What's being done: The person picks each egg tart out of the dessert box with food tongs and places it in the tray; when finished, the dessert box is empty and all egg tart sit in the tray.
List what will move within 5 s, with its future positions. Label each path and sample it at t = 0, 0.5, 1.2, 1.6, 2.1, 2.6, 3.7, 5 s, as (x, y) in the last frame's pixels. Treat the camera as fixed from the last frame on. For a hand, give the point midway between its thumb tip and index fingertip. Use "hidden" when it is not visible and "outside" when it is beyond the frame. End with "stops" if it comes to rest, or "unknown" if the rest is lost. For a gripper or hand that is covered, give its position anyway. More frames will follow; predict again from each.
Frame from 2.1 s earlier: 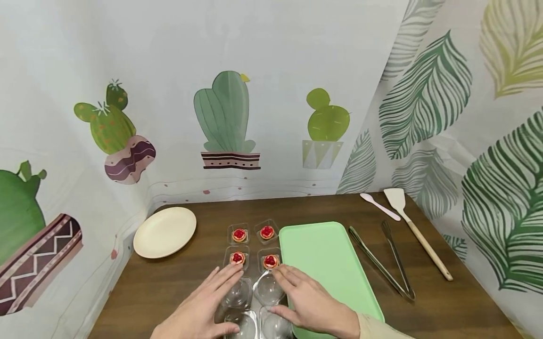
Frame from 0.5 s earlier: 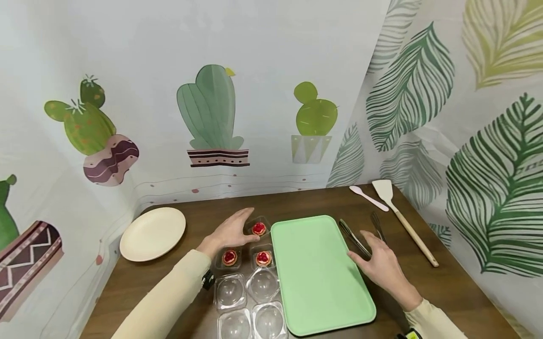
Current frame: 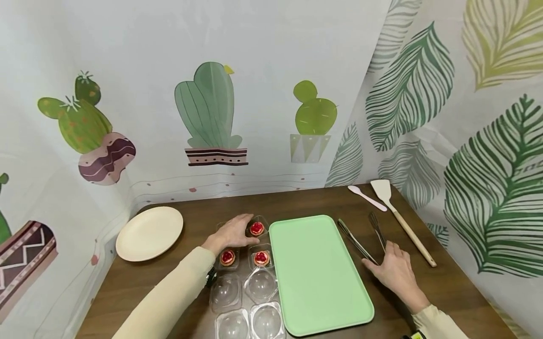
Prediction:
metal food tongs: (373, 253) (375, 252) (345, 229) (320, 225) (300, 224) (287, 224) (278, 224) (279, 226)
right hand: (378, 252) (381, 253) (355, 232) (328, 228) (305, 226) (295, 226) (289, 229) (290, 229)

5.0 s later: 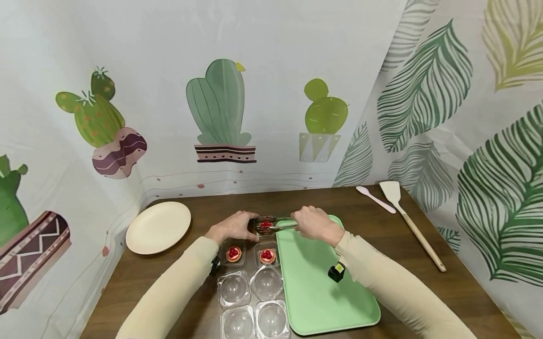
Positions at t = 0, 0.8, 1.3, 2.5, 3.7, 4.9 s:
metal food tongs: (286, 224) (299, 219) (313, 225) (318, 235) (276, 216) (260, 223)
red-topped egg tart: (266, 226) (274, 220) (286, 226) (289, 236) stops
left hand: (260, 229) (259, 228) (259, 228) (258, 228) (231, 225) (231, 229)
right hand: (297, 228) (308, 224) (321, 232) (322, 240) (283, 218) (268, 224)

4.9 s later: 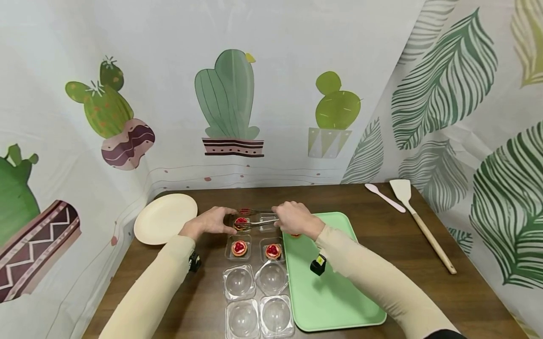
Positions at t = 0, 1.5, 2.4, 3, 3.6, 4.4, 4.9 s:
metal food tongs: (266, 218) (262, 219) (272, 211) (292, 204) (318, 211) (342, 226) (346, 233)
red-topped egg tart: (242, 223) (243, 222) (248, 214) (266, 205) (287, 207) (312, 221) (315, 227)
right hand: (275, 220) (275, 222) (282, 216) (300, 210) (324, 215) (350, 229) (352, 236)

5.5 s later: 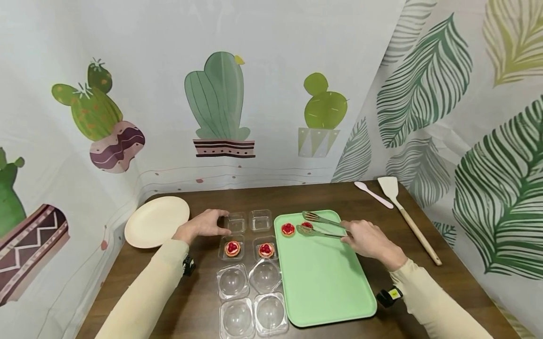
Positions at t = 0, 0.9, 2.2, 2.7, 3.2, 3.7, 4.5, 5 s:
metal food tongs: (336, 229) (314, 236) (293, 245) (290, 244) (291, 244) (294, 244) (311, 230) (332, 223)
red-topped egg tart: (266, 250) (266, 250) (266, 250) (265, 250) (265, 250) (267, 248) (280, 229) (302, 218)
left hand: (230, 224) (252, 232) (260, 250) stops
right hand: (342, 232) (319, 239) (304, 250) (303, 249) (304, 249) (306, 249) (319, 232) (341, 226)

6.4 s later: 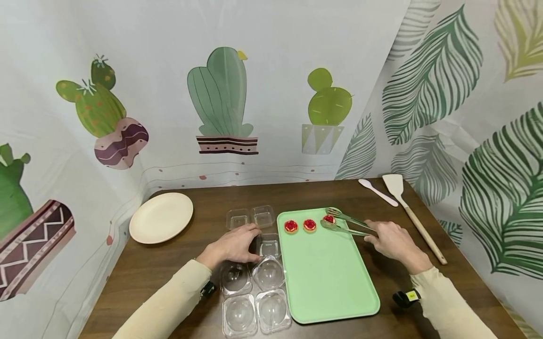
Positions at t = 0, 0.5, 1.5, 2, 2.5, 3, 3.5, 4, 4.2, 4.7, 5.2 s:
metal food tongs: (358, 227) (359, 227) (334, 217) (311, 218) (285, 226) (271, 234) (265, 237) (261, 238) stops
left hand: (262, 247) (262, 247) (247, 234) (236, 238) (232, 241) (234, 243) stops
right hand: (367, 230) (367, 230) (343, 221) (318, 221) (294, 228) (281, 235) (273, 238) stops

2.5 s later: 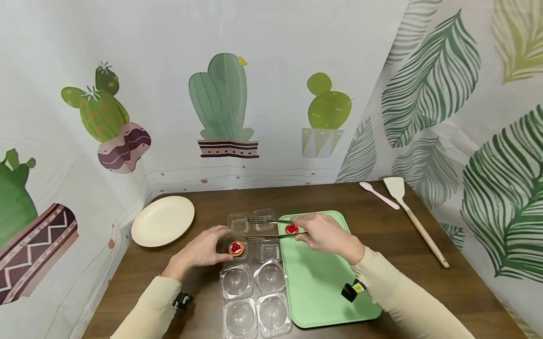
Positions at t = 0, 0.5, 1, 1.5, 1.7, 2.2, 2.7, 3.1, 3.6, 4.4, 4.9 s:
metal food tongs: (285, 229) (271, 237) (266, 241) (261, 241) (260, 241) (258, 241) (260, 241) (264, 237) (275, 232) (313, 236) (326, 244)
red-topped egg tart: (236, 249) (236, 249) (236, 249) (236, 249) (236, 249) (237, 248) (238, 248) (238, 243) (247, 235) (283, 235) (295, 241)
right hand: (294, 231) (282, 238) (274, 241) (271, 243) (272, 244) (273, 242) (274, 243) (274, 239) (288, 235) (323, 239) (335, 247)

